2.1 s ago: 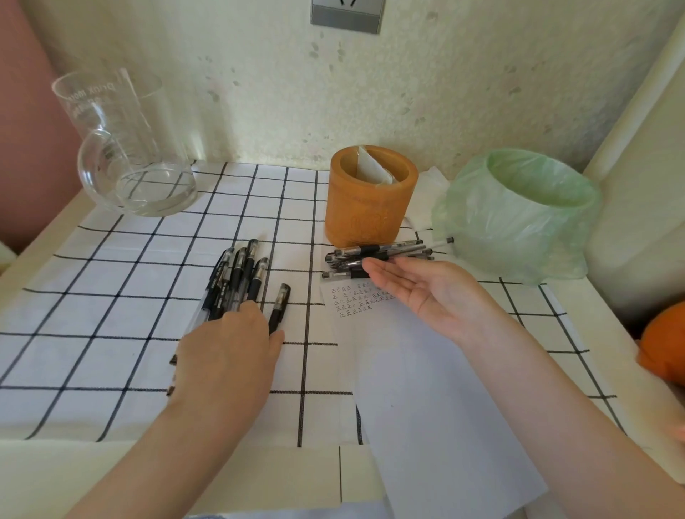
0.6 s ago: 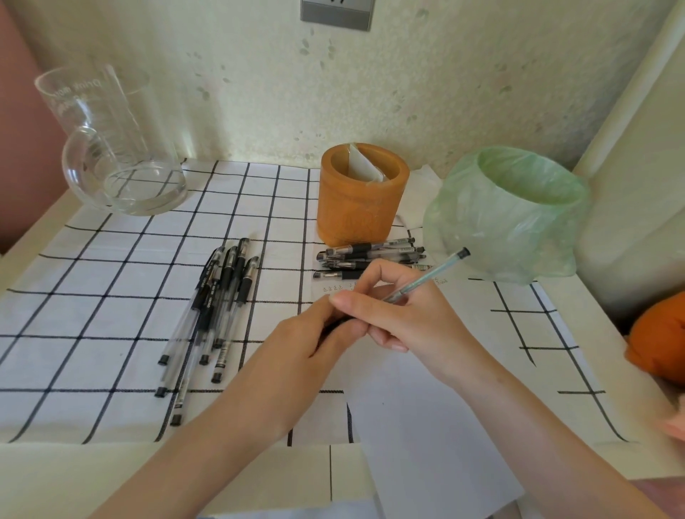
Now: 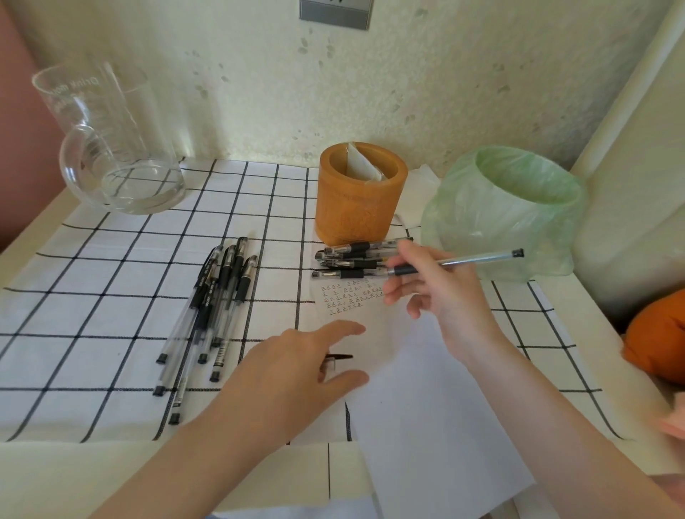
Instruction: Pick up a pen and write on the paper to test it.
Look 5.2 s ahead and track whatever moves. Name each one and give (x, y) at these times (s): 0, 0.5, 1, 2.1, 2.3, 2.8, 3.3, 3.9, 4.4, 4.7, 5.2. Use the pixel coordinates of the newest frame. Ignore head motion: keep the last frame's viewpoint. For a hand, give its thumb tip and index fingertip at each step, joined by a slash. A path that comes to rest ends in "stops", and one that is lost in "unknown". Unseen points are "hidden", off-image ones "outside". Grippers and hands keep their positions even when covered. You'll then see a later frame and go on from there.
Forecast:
black gel pen: (441, 263) (422, 267) (415, 268) (415, 268) (415, 268) (424, 267) (407, 277) (422, 270) (386, 287) (372, 287) (360, 286)
pen cap with black clip: (334, 361) (334, 375) (334, 375) (334, 375) (334, 375) (326, 334) (318, 321) (312, 310) (317, 323) (319, 324) (307, 321)
left hand: (374, 364)/(374, 316) (370, 378)/(371, 311) (368, 379)/(371, 312) (368, 376)/(369, 312) (368, 377)/(369, 313) (366, 328)/(357, 297) (370, 318)/(371, 329) (372, 331)/(348, 296) (369, 334)/(346, 298) (367, 332)/(348, 296) (328, 317)/(333, 287)
right hand: (400, 241)/(392, 264) (378, 266)/(386, 294) (374, 266)/(385, 295) (374, 270)/(389, 294) (374, 271)/(391, 295) (378, 254)/(384, 283) (342, 285)/(366, 316) (361, 252)/(391, 287) (334, 262)/(351, 304) (312, 300)/(348, 303) (339, 272)/(343, 297)

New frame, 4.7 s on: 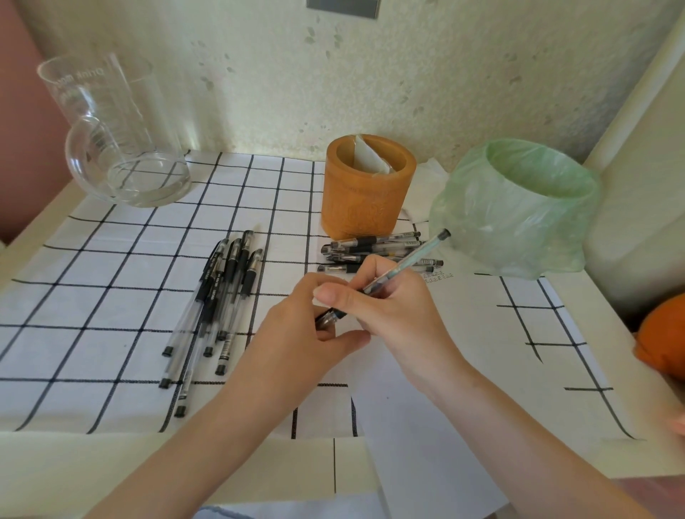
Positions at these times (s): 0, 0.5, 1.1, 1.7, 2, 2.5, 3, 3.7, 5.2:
black gel pen: (381, 280) (368, 280) (399, 247) (385, 254) (385, 254) hidden hidden hidden hidden
black gel pen with pale barrel: (240, 310) (240, 310) (240, 310) (254, 300) (327, 302) (388, 263) (435, 254) (435, 261) (430, 256)
pen cap with black clip: (325, 318) (314, 315) (352, 257) hidden hidden hidden hidden hidden hidden
pen cap with black clip: hidden hidden hidden (261, 262) (349, 252) (311, 316) (267, 389) (332, 365) hidden
left hand: (374, 327)/(354, 290) (334, 312)/(339, 281) (271, 297)/(249, 293) (254, 303)/(239, 308) (329, 303)/(319, 316) (365, 306)/(366, 288) (296, 317)/(248, 318) (325, 317)/(341, 329) (350, 325)/(372, 299)
right hand: (318, 294)/(355, 298) (347, 266)/(350, 291) (396, 246)/(387, 245) (387, 256)/(375, 248) (341, 292)/(316, 254) (337, 277)/(350, 280) (385, 258)/(400, 265) (379, 251)/(393, 271) (389, 259)/(407, 283)

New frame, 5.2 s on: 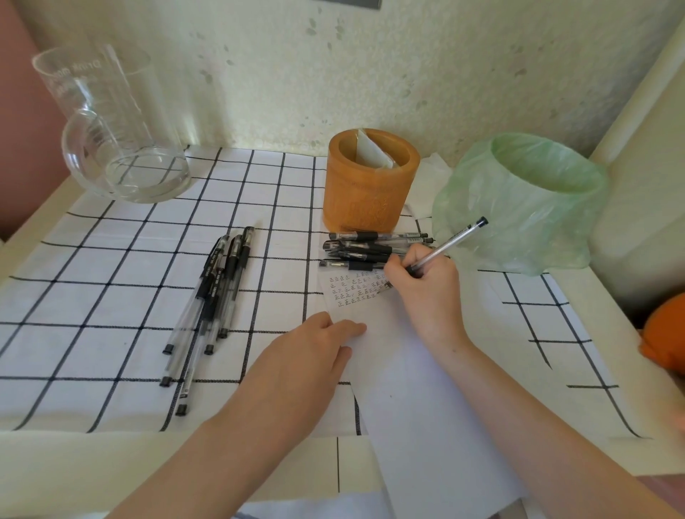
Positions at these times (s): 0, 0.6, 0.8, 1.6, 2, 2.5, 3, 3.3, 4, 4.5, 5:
black gel pen with pale barrel: (435, 253) (433, 253) (431, 254) (441, 253) (425, 258) (416, 267) (406, 263) (401, 265) (583, 151) (595, 153) hidden
pen cap with black clip: hidden hidden hidden (349, 308) (347, 319) (344, 311) (339, 299) (337, 300) (513, 193) hidden hidden
left hand: (353, 323)/(375, 296) (353, 323)/(376, 295) (353, 323)/(376, 295) (375, 321)/(354, 243) (379, 329)/(365, 239) (385, 317)/(351, 237) (382, 303)/(346, 232) (372, 300)/(363, 253) (405, 326)/(403, 294) (381, 334)/(401, 320) (380, 322)/(400, 307)
right hand: (392, 256)/(411, 280) (391, 260)/(410, 280) (388, 260)/(408, 282) (393, 237)/(410, 264) (371, 252)/(396, 277) (371, 269)/(386, 285) (387, 257)/(359, 269) (384, 261)/(356, 275) (534, 158)/(529, 158) (553, 160)/(576, 149) (490, 182)/(484, 171)

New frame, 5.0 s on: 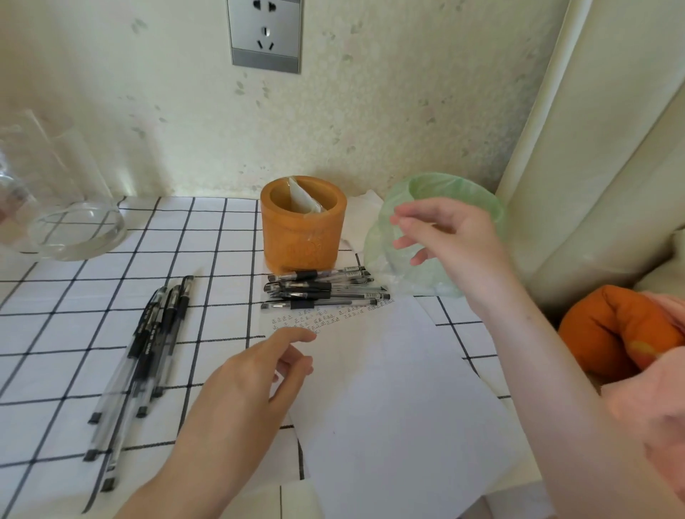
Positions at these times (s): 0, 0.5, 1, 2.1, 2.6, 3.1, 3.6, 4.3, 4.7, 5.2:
black gel pen: (173, 335) (178, 310) (203, 324) (300, 291) (317, 288) (371, 260) (382, 292) (375, 295) stops
pen cap with black clip: hidden hidden (210, 296) (261, 324) (262, 334) (263, 347) (289, 403) stops
left hand: (313, 361)/(329, 345) (192, 387)/(195, 365) (188, 360)/(198, 321) (249, 323)/(258, 305) (284, 320)/(300, 325) (317, 342)/(303, 315) (323, 415)/(323, 341) stops
right hand: (403, 221)/(397, 212) (329, 289)/(321, 286) (320, 293)/(309, 293) (275, 311)/(269, 312) (276, 311)/(285, 306) (344, 249)/(345, 267) (336, 287)/(356, 311) (336, 296)/(351, 314) stops

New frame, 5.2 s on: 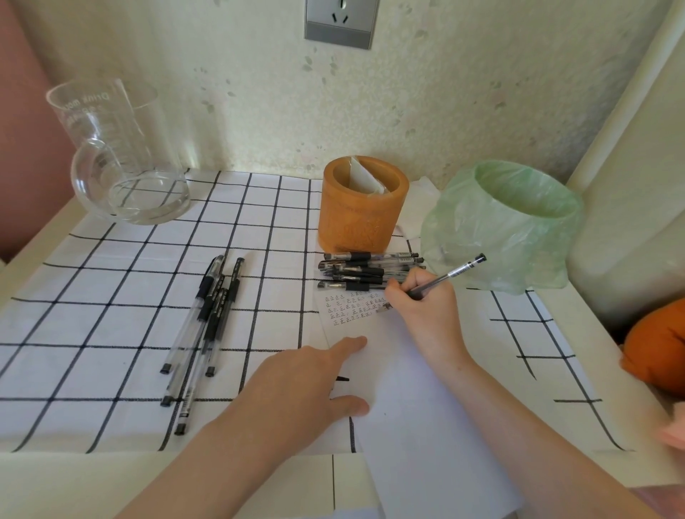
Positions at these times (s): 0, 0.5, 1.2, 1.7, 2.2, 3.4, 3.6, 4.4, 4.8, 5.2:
black gel pen: (432, 284) (433, 282) (445, 278) (401, 291) (388, 301) (387, 260) (392, 279) (451, 326) (398, 323) (378, 301)
black gel pen: (226, 316) (226, 316) (226, 316) (226, 316) (226, 316) (244, 289) (252, 311) (328, 316) stops
pen cap with black clip: (341, 379) (342, 379) (336, 311) (339, 315) (325, 321) hidden hidden hidden hidden hidden
pen cap with black clip: hidden hidden hidden hidden hidden (248, 271) (262, 271) (353, 261) (348, 259) (344, 260)
left hand: (375, 389)/(377, 320) (374, 390)/(376, 322) (350, 312)/(334, 242) (357, 318)/(362, 288) (347, 318)/(338, 349) (238, 320)/(234, 285) (248, 322)/(237, 284) (329, 330)/(341, 311) (329, 328)/(338, 310) (328, 327)/(335, 307)
right hand: (389, 282)/(409, 301) (392, 284)/(414, 299) (400, 258)/(395, 283) (359, 289)/(369, 305) (369, 297)/(357, 310) (380, 264)/(362, 261) (379, 268)/(361, 265) (432, 286)/(454, 289) (390, 308)/(385, 311) (376, 309)/(351, 301)

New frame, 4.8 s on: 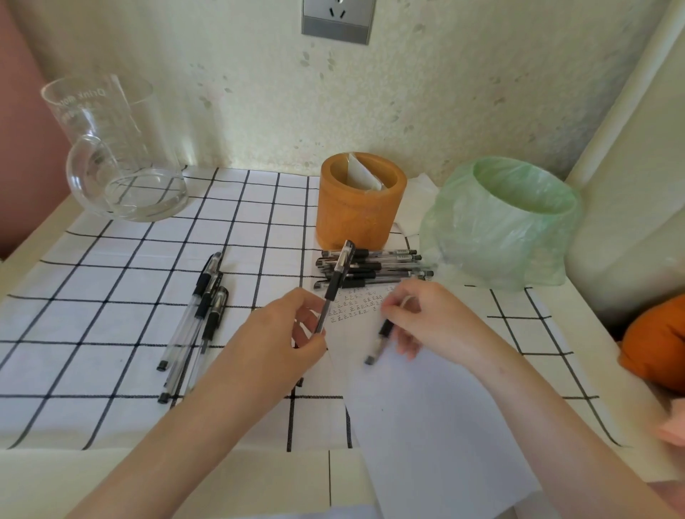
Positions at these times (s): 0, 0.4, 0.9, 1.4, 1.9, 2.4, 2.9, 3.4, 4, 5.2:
black gel pen: (394, 319) (373, 297) (339, 288) stops
black gel pen: (324, 310) (323, 311) (329, 315) (383, 328) (375, 281) (378, 280) (380, 282) (447, 265) (439, 275) (433, 276)
pen cap with black clip: (345, 256) (341, 256) (347, 258) (336, 282) (324, 308) (327, 315) (330, 317) (342, 365) (339, 372) (339, 372)
left hand: (326, 324)/(335, 307) (325, 324)/(332, 304) (335, 327)/(340, 302) (324, 300)/(344, 278) (337, 307)/(355, 307) (357, 297)/(359, 331) (360, 302)/(376, 320) (382, 388)/(383, 319) (376, 403)/(377, 324) (374, 401)/(376, 324)
right hand: (387, 305)/(382, 308) (373, 306)/(348, 298) (363, 296)/(338, 289) (359, 268)/(369, 313) (356, 300)/(339, 289) (351, 279)/(358, 306) (343, 284)/(359, 307) (400, 250)/(409, 263) (397, 272)/(406, 296) (394, 275)/(408, 295)

